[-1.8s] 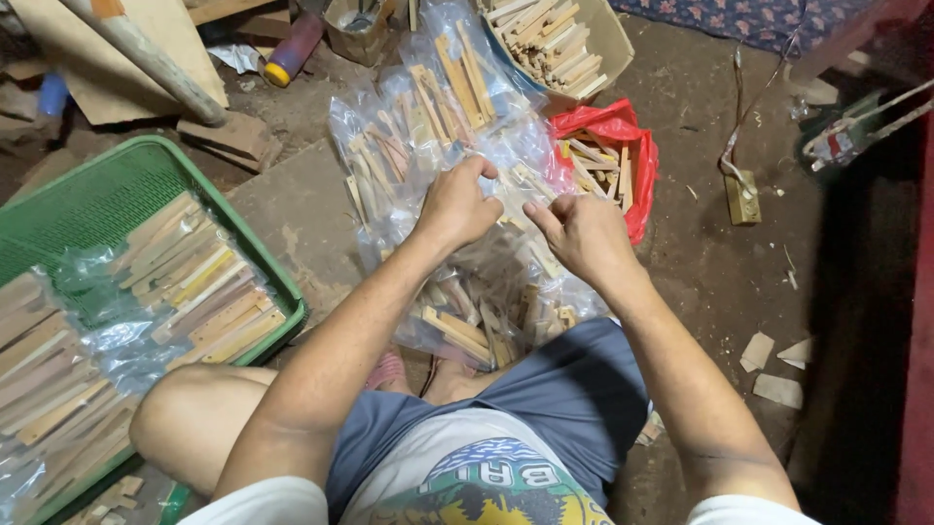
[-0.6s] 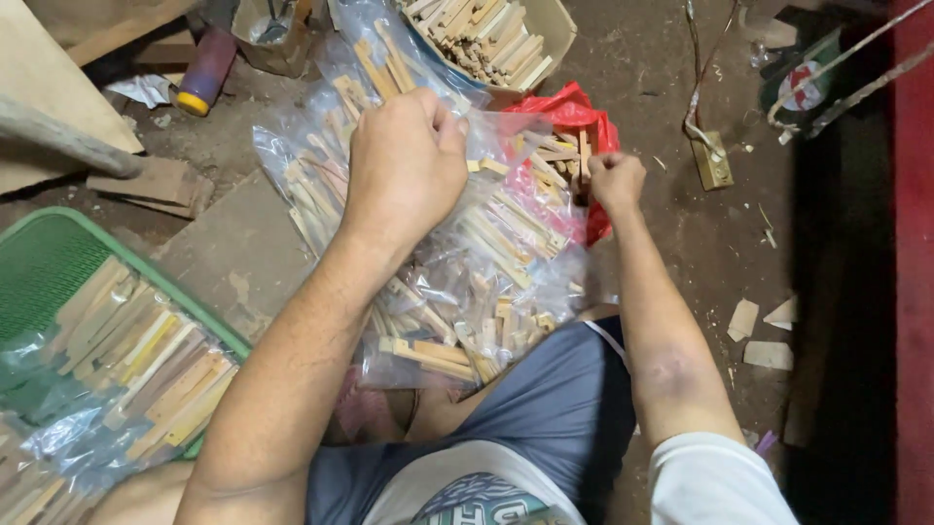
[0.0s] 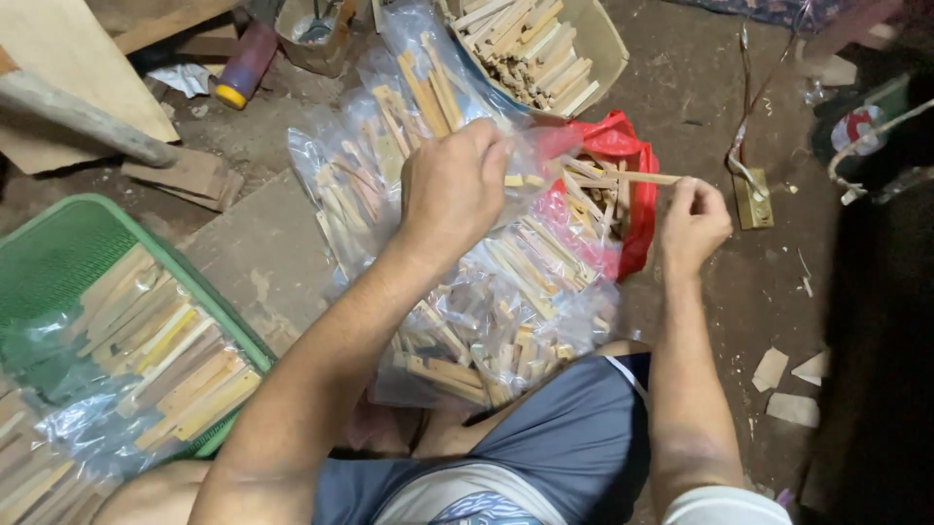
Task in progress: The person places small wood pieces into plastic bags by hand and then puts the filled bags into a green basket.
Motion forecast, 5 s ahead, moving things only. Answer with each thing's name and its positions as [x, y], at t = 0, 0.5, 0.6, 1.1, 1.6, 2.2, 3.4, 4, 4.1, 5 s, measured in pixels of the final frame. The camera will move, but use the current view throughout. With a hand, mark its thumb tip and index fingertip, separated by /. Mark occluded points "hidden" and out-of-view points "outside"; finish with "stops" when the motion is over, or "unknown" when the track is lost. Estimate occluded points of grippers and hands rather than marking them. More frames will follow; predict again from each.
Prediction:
clear plastic bag of wood pieces: [508, 178] [494, 212] [492, 208] [485, 206] [489, 186] [498, 178] [482, 191] [476, 172] [475, 168] [471, 186]
short brown wooden stick: [645, 178] [553, 172] [525, 160] hidden hidden hidden hidden hidden hidden hidden
pale wooden stick: hidden hidden hidden hidden hidden hidden hidden [568, 75] [567, 75] [537, 128]
left hand: [497, 148]/[493, 155] [501, 155]/[501, 168] [497, 153]/[497, 165] [487, 157]/[492, 162] [483, 159]/[486, 150] [490, 153]/[489, 156] [467, 144]/[466, 157] stops
right hand: [685, 186]/[681, 186] [597, 166]/[606, 141] [562, 164]/[563, 138] [516, 181]/[513, 161] [678, 135]/[674, 143] [626, 212]/[630, 218] [543, 140]/[529, 122] [547, 92]/[566, 101] [537, 90]/[568, 97] [598, 117]/[598, 95]

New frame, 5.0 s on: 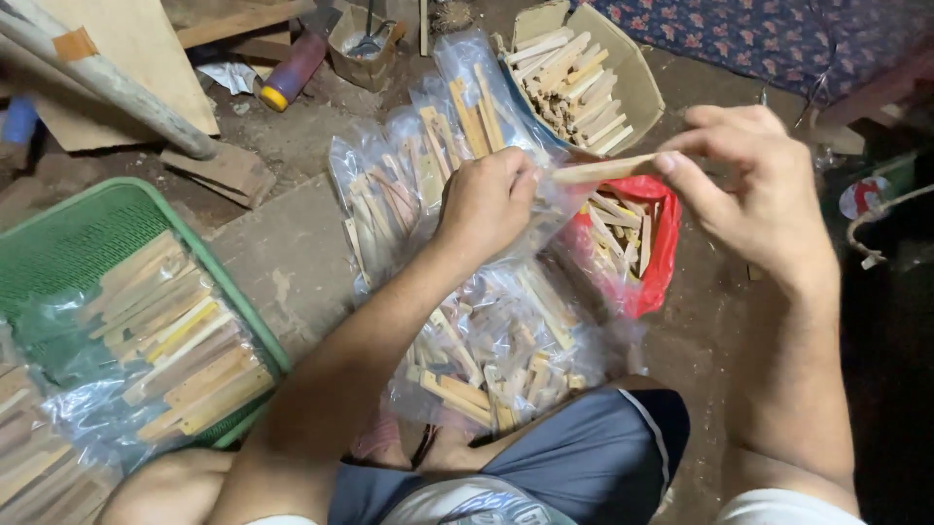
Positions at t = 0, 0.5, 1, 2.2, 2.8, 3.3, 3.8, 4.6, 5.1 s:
clear plastic bag of wood pieces: [531, 216] [535, 222] [533, 206] [541, 210] [519, 224] [505, 228] [523, 249] [535, 309] [605, 269]
pale wooden stick: hidden hidden [609, 126] [632, 184] hidden hidden hidden hidden hidden
left hand: [526, 176]/[528, 186] [538, 179]/[542, 183] [529, 172]/[536, 176] [542, 174]/[541, 185] [529, 183]/[535, 181] [536, 284]/[470, 159] [503, 277]/[507, 248] [506, 340]/[523, 296] [540, 395]/[557, 328]
right hand: [669, 167]/[672, 146] [573, 185]/[572, 179] [616, 138]/[619, 136] [692, 217]/[693, 196] [561, 220]/[603, 157] [571, 180]/[566, 196] [615, 144]/[611, 165] [673, 158]/[637, 179] [844, 204]/[763, 173]

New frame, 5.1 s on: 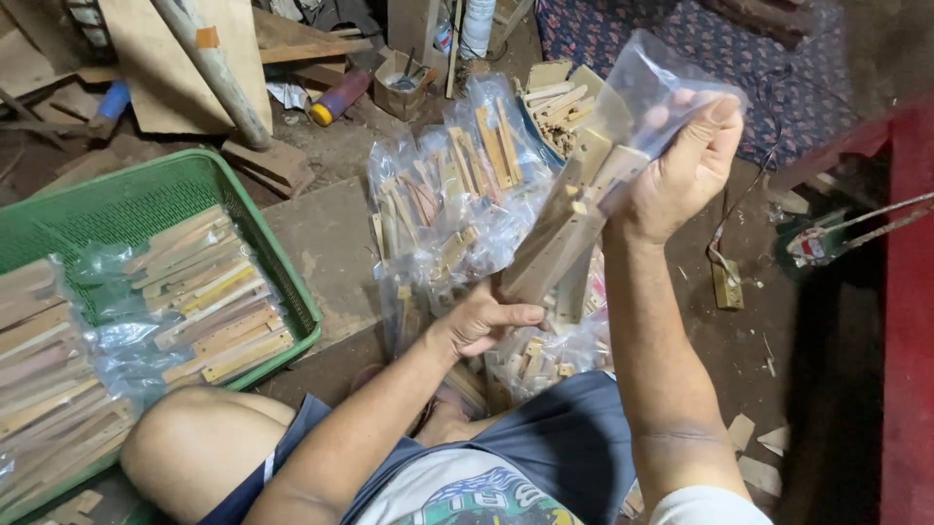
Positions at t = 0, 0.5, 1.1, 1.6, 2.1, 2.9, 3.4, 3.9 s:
clear plastic bag of wood pieces: [591, 197] [609, 199] [608, 185] [585, 202] [533, 185] [405, 194] [180, 248] [158, 272]
left hand: [535, 317]/[550, 276] [541, 335]/[560, 287] [520, 272]/[526, 265] [531, 304]/[508, 236] [521, 263]/[508, 229] [431, 206]/[408, 190] [96, 245]/[95, 234] [67, 278]/[81, 296]
right hand: [720, 117]/[682, 111] [757, 119]/[727, 105] [776, 130]/[746, 119] [729, 133]/[704, 127] [525, 263]/[532, 261] [460, 261]/[456, 254] [276, 253]/[278, 248] [215, 258]/[238, 250]

